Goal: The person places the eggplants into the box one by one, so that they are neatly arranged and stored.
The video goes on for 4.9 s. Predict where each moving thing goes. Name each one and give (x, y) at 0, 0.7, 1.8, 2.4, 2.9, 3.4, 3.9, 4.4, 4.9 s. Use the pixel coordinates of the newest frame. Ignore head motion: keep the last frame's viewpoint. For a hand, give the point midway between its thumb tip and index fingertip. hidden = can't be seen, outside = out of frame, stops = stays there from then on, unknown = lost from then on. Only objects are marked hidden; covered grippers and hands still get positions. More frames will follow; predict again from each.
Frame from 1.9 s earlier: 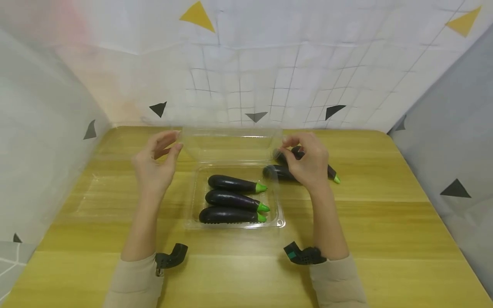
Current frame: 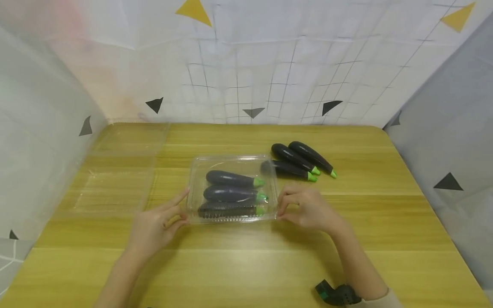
clear plastic clamshell box of three eggplants: (233, 189) (231, 188) (233, 185) (232, 185) (232, 185) (231, 185) (230, 184) (235, 186) (255, 200)
clear plastic clamshell box: (118, 177) (118, 177) (118, 177) (118, 177) (118, 177) (118, 177) (118, 177) (123, 178) (143, 189)
left hand: (192, 222) (192, 219) (194, 208) (191, 203) (193, 202) (178, 195) (153, 194) (165, 198) (187, 205)
right hand: (285, 219) (283, 222) (283, 218) (283, 212) (274, 198) (264, 195) (264, 194) (270, 197) (292, 210)

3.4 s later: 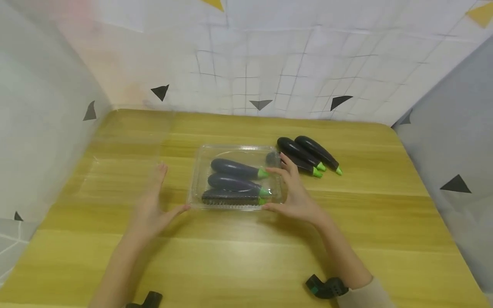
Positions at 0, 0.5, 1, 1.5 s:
clear plastic clamshell box of three eggplants: (236, 178) (236, 178) (241, 179) (261, 194)
clear plastic clamshell box: (124, 166) (124, 166) (129, 167) (149, 179)
left hand: (183, 186) (158, 184) (170, 188) (192, 196)
right hand: (270, 190) (270, 189) (276, 192) (298, 207)

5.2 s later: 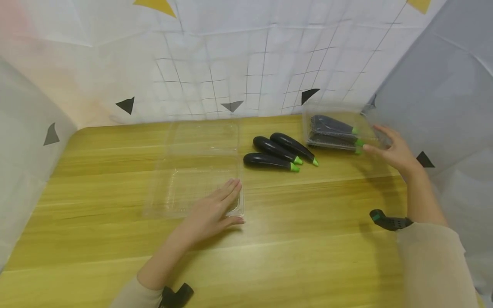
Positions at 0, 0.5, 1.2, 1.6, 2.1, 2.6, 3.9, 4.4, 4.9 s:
left hand: (247, 203) (252, 201) (252, 188) (244, 187) (198, 183) (173, 190) stops
right hand: (374, 134) (381, 130) (364, 131) (324, 140) (290, 152) (280, 152) (276, 160) (275, 163) (277, 166)

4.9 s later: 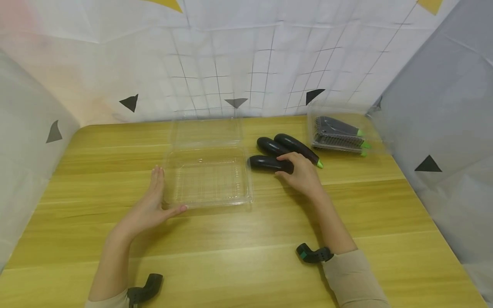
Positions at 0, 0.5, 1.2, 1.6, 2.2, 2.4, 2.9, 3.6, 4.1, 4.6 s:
dark purple eggplant with green stem: (273, 163) (277, 163) (276, 150) (267, 147) (249, 151) (242, 152) (222, 164) (217, 174) stops
right hand: (282, 167) (288, 166) (289, 157) (281, 153) (263, 154) (256, 156) (235, 165) (228, 174) (229, 168) (238, 169)

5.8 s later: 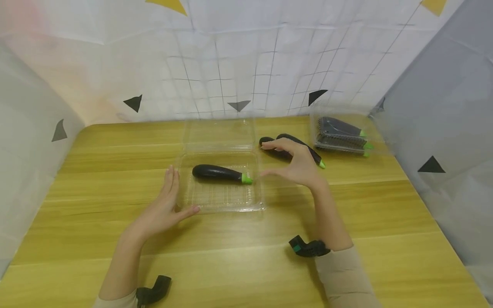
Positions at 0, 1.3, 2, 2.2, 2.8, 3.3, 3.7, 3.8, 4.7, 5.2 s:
dark purple eggplant with green stem: (280, 152) (280, 152) (280, 152) (280, 152) (281, 150) (281, 151) (282, 145) (282, 142) (271, 141) (253, 149)
right hand: (268, 160) (286, 150) (285, 151) (286, 150) (288, 152) (288, 154) (290, 149) (290, 146) (282, 146) (266, 153)

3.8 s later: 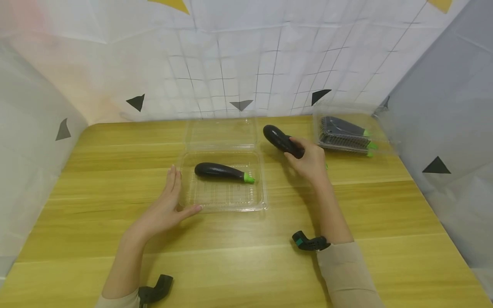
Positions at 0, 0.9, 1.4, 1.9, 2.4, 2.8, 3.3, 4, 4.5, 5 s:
dark purple eggplant with green stem: (285, 142) (273, 141) (255, 149) (236, 160) (221, 170) (216, 175) (217, 187) stops
right hand: (293, 146) (284, 146) (269, 153) (250, 165) (234, 174) (228, 179) (228, 188) (232, 184) (245, 175) (266, 163)

